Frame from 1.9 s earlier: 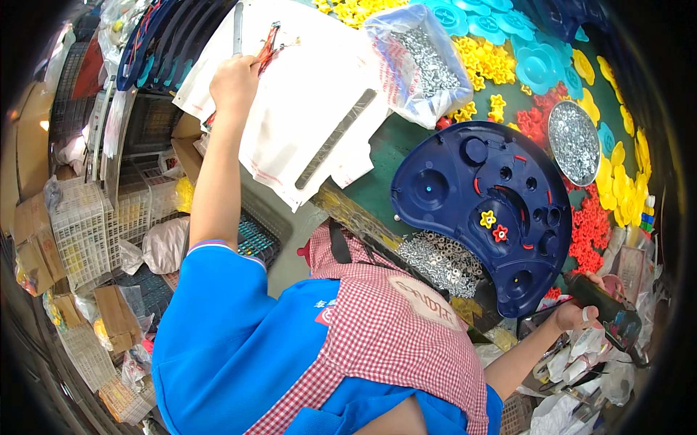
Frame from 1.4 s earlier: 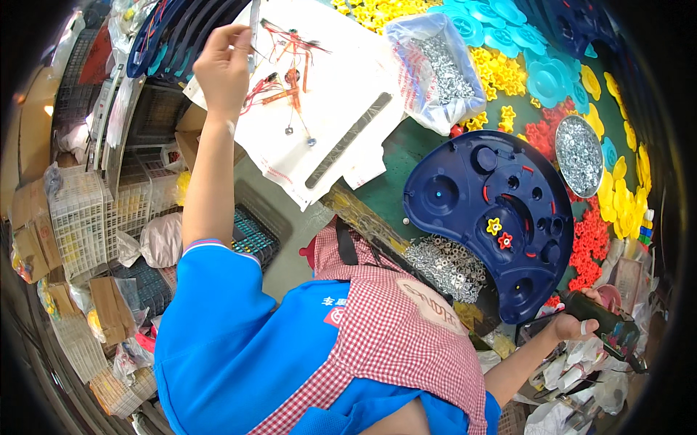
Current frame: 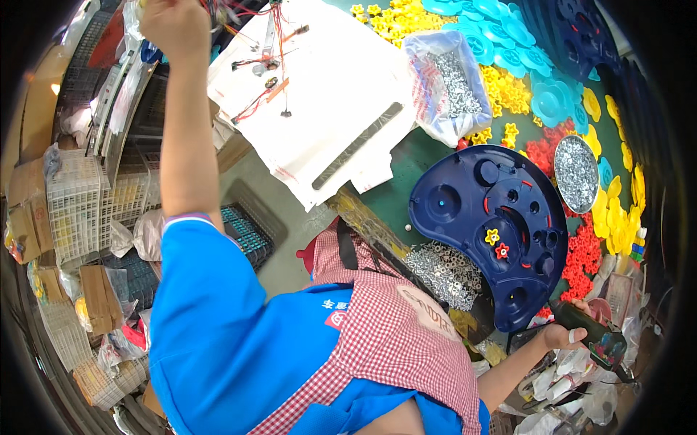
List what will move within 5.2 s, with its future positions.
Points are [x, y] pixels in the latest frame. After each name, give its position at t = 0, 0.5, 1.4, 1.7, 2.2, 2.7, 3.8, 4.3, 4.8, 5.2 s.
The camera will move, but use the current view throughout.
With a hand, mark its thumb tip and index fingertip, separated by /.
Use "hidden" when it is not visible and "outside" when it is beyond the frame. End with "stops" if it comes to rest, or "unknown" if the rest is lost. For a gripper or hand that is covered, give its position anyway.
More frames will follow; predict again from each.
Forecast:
dark green electric screwdriver: [591, 335] [592, 332] [591, 331] [592, 328] [598, 339] [583, 360] [527, 345] [546, 352] [547, 353] [566, 341]
red and yellow wire harness with orange circuit board: [221, 13] [274, 29] [365, 124] [365, 124] [365, 124] [365, 124] [427, 211] [417, 220] [421, 221] [437, 206]
left hand: outside outside/[281, 2] [374, 64]/[370, 65] [375, 67]/[373, 65] [323, 13]/[327, 5] [307, 95]/[305, 86] [481, 249]/[490, 250] [457, 281]/[469, 277] [470, 287]/[480, 278] [500, 257]/[504, 250]
right hand: [585, 333]/[588, 306] [585, 328]/[596, 306] [588, 329]/[603, 305] [588, 328]/[603, 305] [593, 331]/[603, 311] [576, 365]/[598, 322] [506, 342]/[542, 286] [532, 390]/[577, 308] [534, 395]/[587, 311] [558, 366]/[599, 302]

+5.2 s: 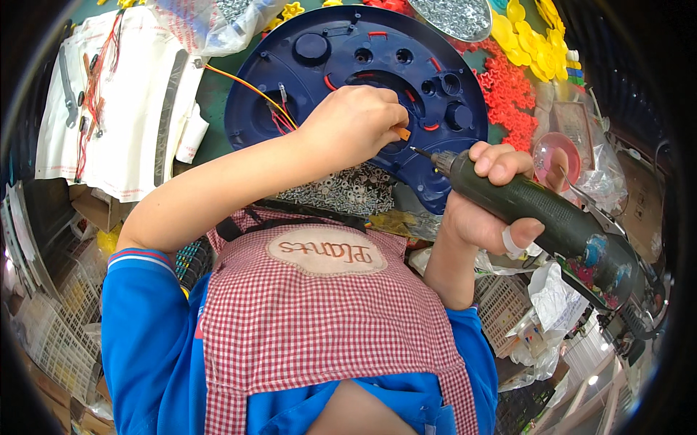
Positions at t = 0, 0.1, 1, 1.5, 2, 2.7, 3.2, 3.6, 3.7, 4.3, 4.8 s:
dark green electric screwdriver: [536, 214] [536, 210] [503, 229] [508, 235] [517, 237] [520, 198] [502, 157] [520, 152] [503, 141] [475, 102] [470, 75]
red and yellow wire harness with orange circuit board: [288, 120] [288, 120] [290, 121] [306, 124] [306, 124] [343, 130] [334, 137] [328, 132] [347, 123] [336, 130] [339, 133]
left hand: [395, 135]/[396, 126] [396, 129]/[397, 119] [386, 134]/[396, 120] [358, 193]/[364, 180] [359, 193]/[365, 180] [359, 124]/[363, 114] [351, 124]/[356, 113] [364, 139]/[368, 113] [354, 152]/[356, 115] [352, 162]/[353, 124] [347, 125]/[346, 112]
right hand: [539, 256]/[562, 146] [534, 250]/[560, 141] [494, 274]/[499, 150] [517, 303]/[545, 164] [530, 307]/[557, 164] [519, 265]/[547, 117] [484, 189]/[491, 61] [549, 231]/[545, 65] [523, 225]/[521, 55] [431, 154]/[420, 22] [438, 110]/outside

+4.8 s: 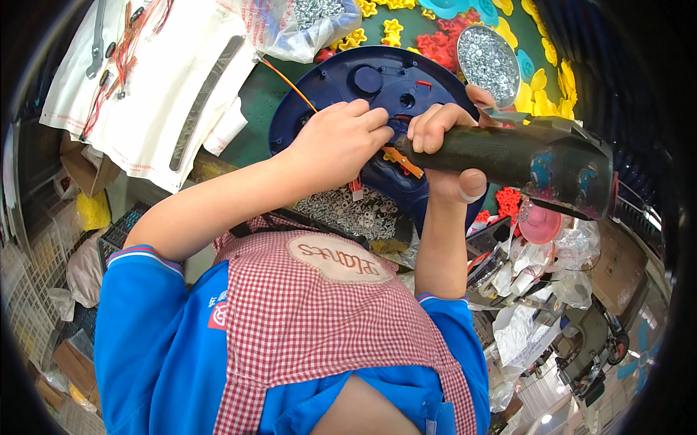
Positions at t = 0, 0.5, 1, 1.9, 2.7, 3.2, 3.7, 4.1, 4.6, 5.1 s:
dark green electric screwdriver: [503, 156] [500, 165] [480, 129] [539, 186] [494, 208] [498, 196] [492, 194] [506, 190] stops
red and yellow wire harness with orange circuit board: [368, 163] [365, 165] [354, 137] [357, 154] stops
left hand: [371, 155]/[374, 143] [376, 148]/[377, 143] [362, 143]/[373, 128] [306, 0]/outside [345, 163]/[349, 144] [343, 156]/[349, 134] [335, 148]/[333, 110] [301, 113]/[309, 92] [306, 116]/[312, 92] [294, 113]/[301, 89]
right hand: [477, 180]/[465, 69] [457, 186]/[460, 82] [419, 166]/[418, 65] [506, 187]/[508, 104] [493, 293]/[514, 103] [525, 275]/[541, 109] [516, 278]/[536, 106] [528, 268]/[544, 109] [532, 256]/[553, 106] [528, 260]/[551, 104]

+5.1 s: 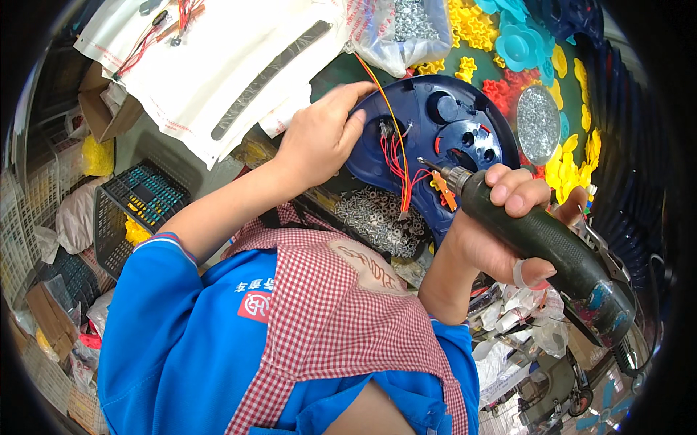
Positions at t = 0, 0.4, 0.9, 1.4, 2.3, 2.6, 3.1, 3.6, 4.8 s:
dark green electric screwdriver: [541, 243] [544, 252] [541, 257] [531, 245] [493, 196] [547, 228] [549, 271] [541, 291] [500, 322]
red and yellow wire harness with orange circuit board: [405, 172] [412, 174] [411, 152] [411, 152] [411, 152] [411, 152] [411, 152] [411, 152] [408, 169]
left hand: [361, 117]/[374, 96] [391, 143]/[401, 139] [371, 108]/[368, 87] [366, 114]/[372, 99] [363, 114]/[372, 97] [397, 61]/[401, 46] [398, 26]/[395, 22] [416, 200]/[431, 193] [411, 154]/[424, 148]
right hand: [546, 304]/[591, 187] [552, 313]/[594, 202] [542, 328]/[596, 211] [527, 313]/[581, 183] [448, 206]/[483, 95] [547, 280]/[579, 158] [536, 317]/[582, 216] [526, 346]/[585, 243] [487, 333]/[525, 292]

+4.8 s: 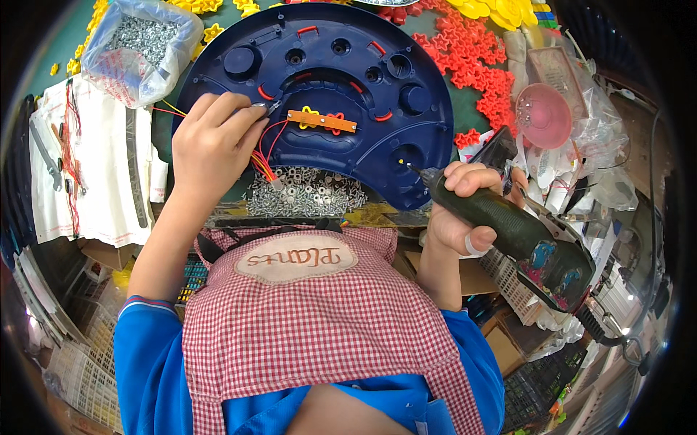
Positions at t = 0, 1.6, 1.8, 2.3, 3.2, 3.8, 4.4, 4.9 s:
dark green electric screwdriver: [506, 226] [509, 220] [517, 228] [530, 238] [508, 234] [494, 229] [514, 199] [579, 119]
navy crescent-shaped plastic toy panel: [318, 92] [318, 92] [318, 92] [318, 92] [318, 92] [318, 92] [318, 92] [318, 109]
red and yellow wire harness with orange circuit board: [265, 136] [252, 131] [252, 131] [252, 131] [255, 131] [254, 132] [357, 96] [345, 110]
left hand: [260, 120]/[259, 106] [363, 155]/[368, 147] [401, 161]/[399, 158] [387, 172]/[387, 161] [233, 105]/[233, 84] [242, 100]/[242, 87] [396, 71]/[397, 63] [384, 92]/[391, 58]
right hand: [490, 253]/[523, 162] [495, 249]/[522, 156] [503, 261]/[536, 167] [521, 294]/[562, 186] [493, 279]/[501, 178] [461, 251]/[497, 158] [485, 231]/[499, 116] [594, 166]/[581, 48]

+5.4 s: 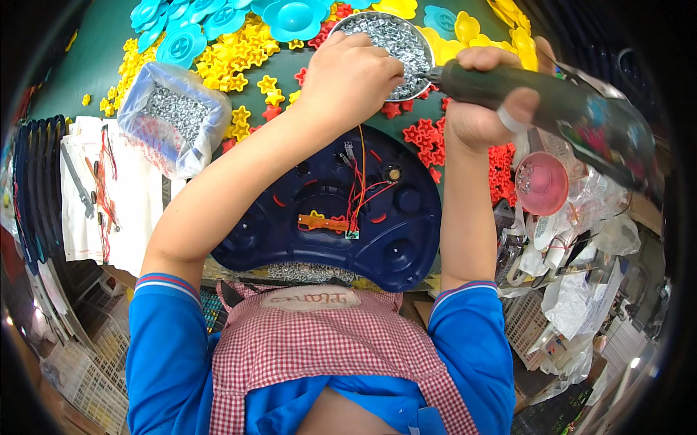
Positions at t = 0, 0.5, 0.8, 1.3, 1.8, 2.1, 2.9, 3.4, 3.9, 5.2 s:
dark green electric screwdriver: [544, 105] [535, 218] [526, 246] [532, 247] [526, 228] [518, 220] [519, 253] [521, 241] [503, 212] [513, 227]
red and yellow wire harness with orange circuit board: [357, 191] [357, 199] [353, 211] [353, 211] [354, 209] [355, 209] [355, 210] [355, 210] [355, 210] [363, 188]
left hand: [400, 81]/[395, 74] [379, 172]/[372, 159] [379, 188]/[373, 175] [385, 190]/[385, 177] [381, 183]/[393, 168] [382, 182]/[396, 167] [387, 192]/[408, 168] [376, 185]/[390, 163] [361, 176]/[368, 165] [370, 202]/[375, 189]
right hand: [535, 94]/[533, 38] [548, 282]/[567, 146] [526, 320]/[556, 185] [536, 315]/[563, 197] [503, 248]/[524, 146] [496, 241]/[517, 131] [519, 316]/[546, 184] [518, 293]/[538, 164] [462, 233]/[484, 117] [361, 184]/[364, 168]

